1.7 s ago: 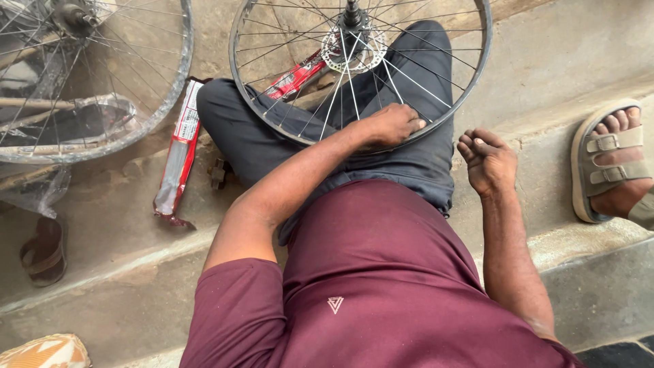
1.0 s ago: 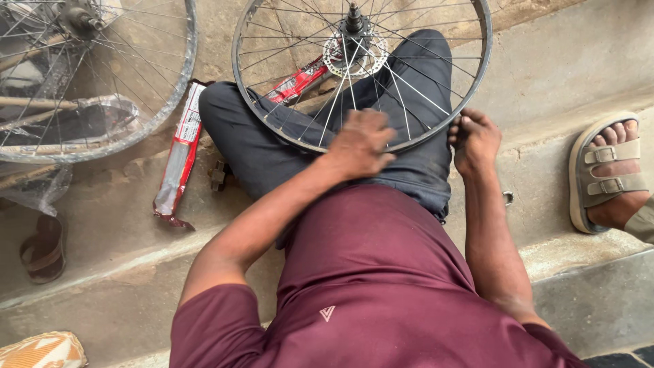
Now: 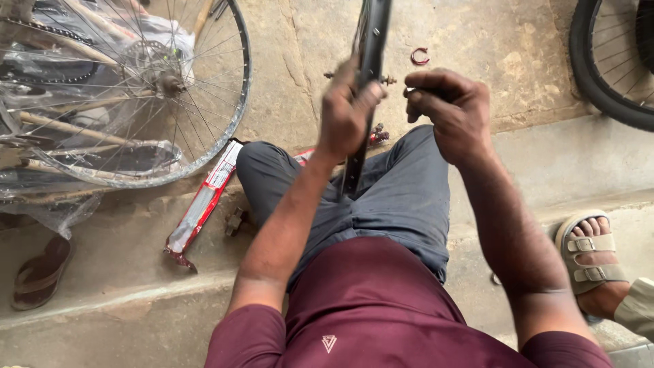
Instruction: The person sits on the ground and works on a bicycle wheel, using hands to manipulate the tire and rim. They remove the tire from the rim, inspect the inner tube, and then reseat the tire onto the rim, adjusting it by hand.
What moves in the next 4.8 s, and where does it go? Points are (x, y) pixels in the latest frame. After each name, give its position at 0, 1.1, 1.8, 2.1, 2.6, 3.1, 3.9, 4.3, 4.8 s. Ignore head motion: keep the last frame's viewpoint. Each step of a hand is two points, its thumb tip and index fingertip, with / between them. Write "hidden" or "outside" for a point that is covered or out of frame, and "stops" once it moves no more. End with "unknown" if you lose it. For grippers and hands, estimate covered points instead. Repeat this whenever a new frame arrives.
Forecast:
black spoked bicycle wheel with disc rotor: (366, 80) (382, 72) (391, 70) (388, 73) (391, 73) (398, 78) (400, 75) (397, 72) (392, 69)
left hand: (379, 85)/(373, 52) (418, 93)/(410, 67) (423, 93)/(415, 72) (427, 92)/(413, 70) (430, 91)/(418, 61) (433, 96)/(414, 55) (430, 74)/(414, 58) (427, 79)/(415, 61) (434, 84)/(419, 44)
right hand: (414, 91)/(411, 81) (356, 110)/(356, 97) (415, 63)/(418, 56) (406, 68)/(417, 58) (422, 62)/(429, 56) (428, 56)/(428, 48) (423, 63)/(431, 62) (423, 69)/(434, 61) outside

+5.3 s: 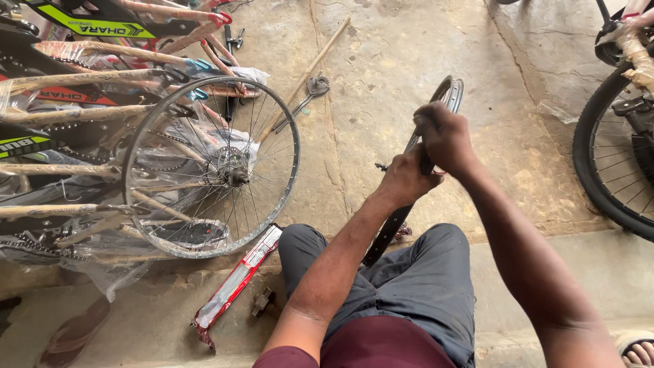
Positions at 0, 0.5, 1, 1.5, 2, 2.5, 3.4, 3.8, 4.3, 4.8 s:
left hand: (441, 176)/(429, 153) (438, 170)/(428, 156) (440, 163)/(426, 144) (443, 185)/(431, 157) (450, 190)/(435, 163) (457, 187)/(441, 166) (449, 192)/(440, 171) (445, 191)/(437, 175) (451, 194)/(442, 178) (450, 197)/(442, 182)
right hand: (416, 116)/(417, 113) (412, 127)/(412, 123) (470, 90)/(469, 90) (444, 144)/(439, 144) (447, 157)/(445, 156) (440, 161)/(445, 158) (442, 163)/(445, 157) (438, 167)/(441, 160) (436, 165)/(427, 152) (437, 170)/(422, 153)

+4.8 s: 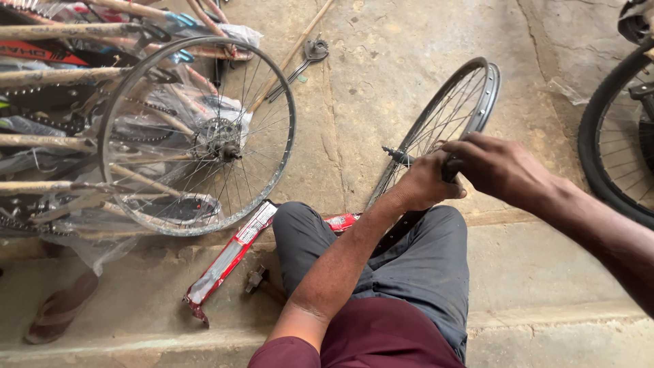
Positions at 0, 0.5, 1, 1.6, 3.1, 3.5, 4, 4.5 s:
black spoked bicycle wheel with disc rotor: (433, 156) (425, 154) (397, 171) (404, 148) (444, 164) (443, 160) (441, 158) (437, 160)
left hand: (465, 194)/(458, 176) (466, 199)/(462, 170) (466, 177)/(463, 136) (424, 187)/(428, 163) (467, 195)/(456, 183) (466, 186)/(462, 163) (463, 185)/(466, 156) (468, 186)/(455, 165)
right hand: (456, 165)/(441, 145) (464, 170)/(453, 152) (430, 175)/(420, 162) (419, 156)/(410, 138) (455, 178)/(439, 147) (501, 129)/(522, 87) (507, 165)/(508, 147) (459, 158)/(453, 138)

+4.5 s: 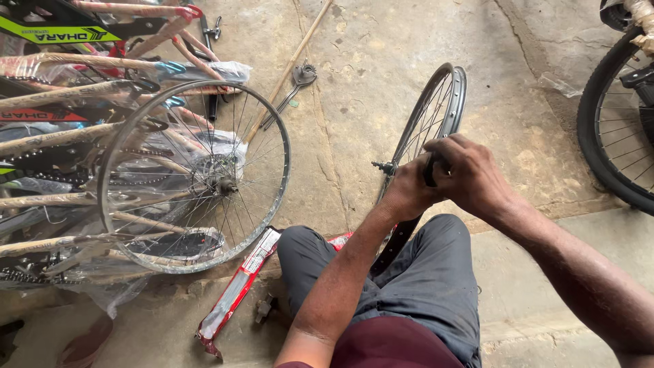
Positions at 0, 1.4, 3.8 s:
right hand: (437, 166)/(428, 147) (440, 171)/(424, 154) (378, 225)/(374, 218)

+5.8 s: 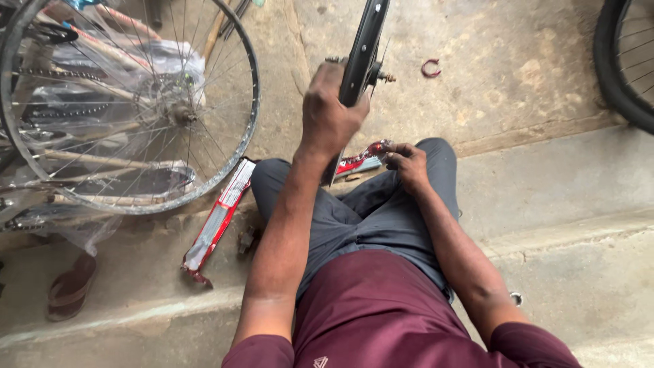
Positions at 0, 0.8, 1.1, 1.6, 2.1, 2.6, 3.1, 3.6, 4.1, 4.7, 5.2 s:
black spoked bicycle wheel with disc rotor: (360, 72) (358, 132) (350, 129) (350, 127) (351, 129) (356, 130) (357, 137) (354, 136) (356, 128) stops
left hand: (362, 100)/(348, 67) (349, 107)/(377, 115) (354, 110)/(376, 114) (356, 107)/(374, 105) (357, 109)/(377, 104) (354, 109)/(374, 116) (360, 109)/(379, 121) (358, 111)/(378, 116) (356, 118)/(374, 126) (358, 122)/(376, 134) (359, 125)/(377, 135)
right hand: (389, 157)/(387, 152) (379, 120)/(366, 101) (371, 122)/(352, 108) (364, 120)/(353, 114) (361, 132)/(359, 116) (368, 142)/(348, 116) (366, 131)/(349, 110) (364, 130)/(351, 113) (361, 137)/(344, 116) (359, 146)/(345, 125) (361, 147)/(348, 128)

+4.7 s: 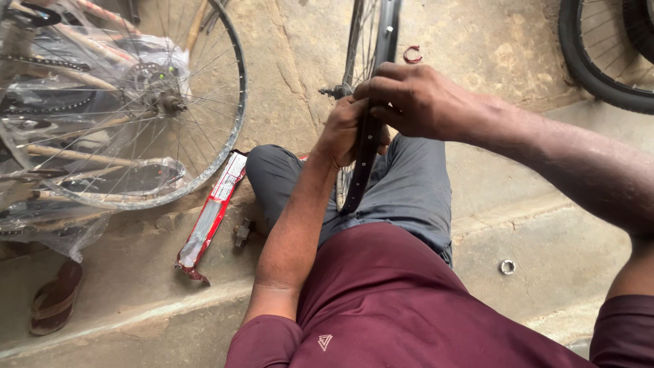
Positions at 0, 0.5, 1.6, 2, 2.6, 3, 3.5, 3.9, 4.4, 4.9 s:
black spoked bicycle wheel with disc rotor: (368, 94) (372, 93) (371, 90) (372, 77) (376, 64) (375, 59) (365, 56) (343, 68) (330, 69) (331, 66)
small silver ring-shaped spoke wrench: (507, 267) (507, 267) (504, 255) (456, 106) (423, 79) (420, 73) (384, 71) hidden hidden hidden
left hand: (368, 89)/(385, 100) (369, 92)/(386, 101) (367, 88)/(383, 106) (363, 84)/(381, 95) (362, 80)/(379, 91) (359, 80)/(374, 86) (388, 104)/(363, 66) (360, 89)/(330, 43) (353, 89)/(314, 47) (352, 86)/(311, 46)
right hand: (372, 110)/(359, 88) (375, 110)/(362, 91) (503, 243)/(506, 237) (453, 117)/(445, 102) (421, 104)/(414, 98) (412, 99)/(414, 78) (379, 102)/(381, 88) (339, 85)/(337, 70) (327, 86)/(327, 67) (332, 92)/(328, 77)

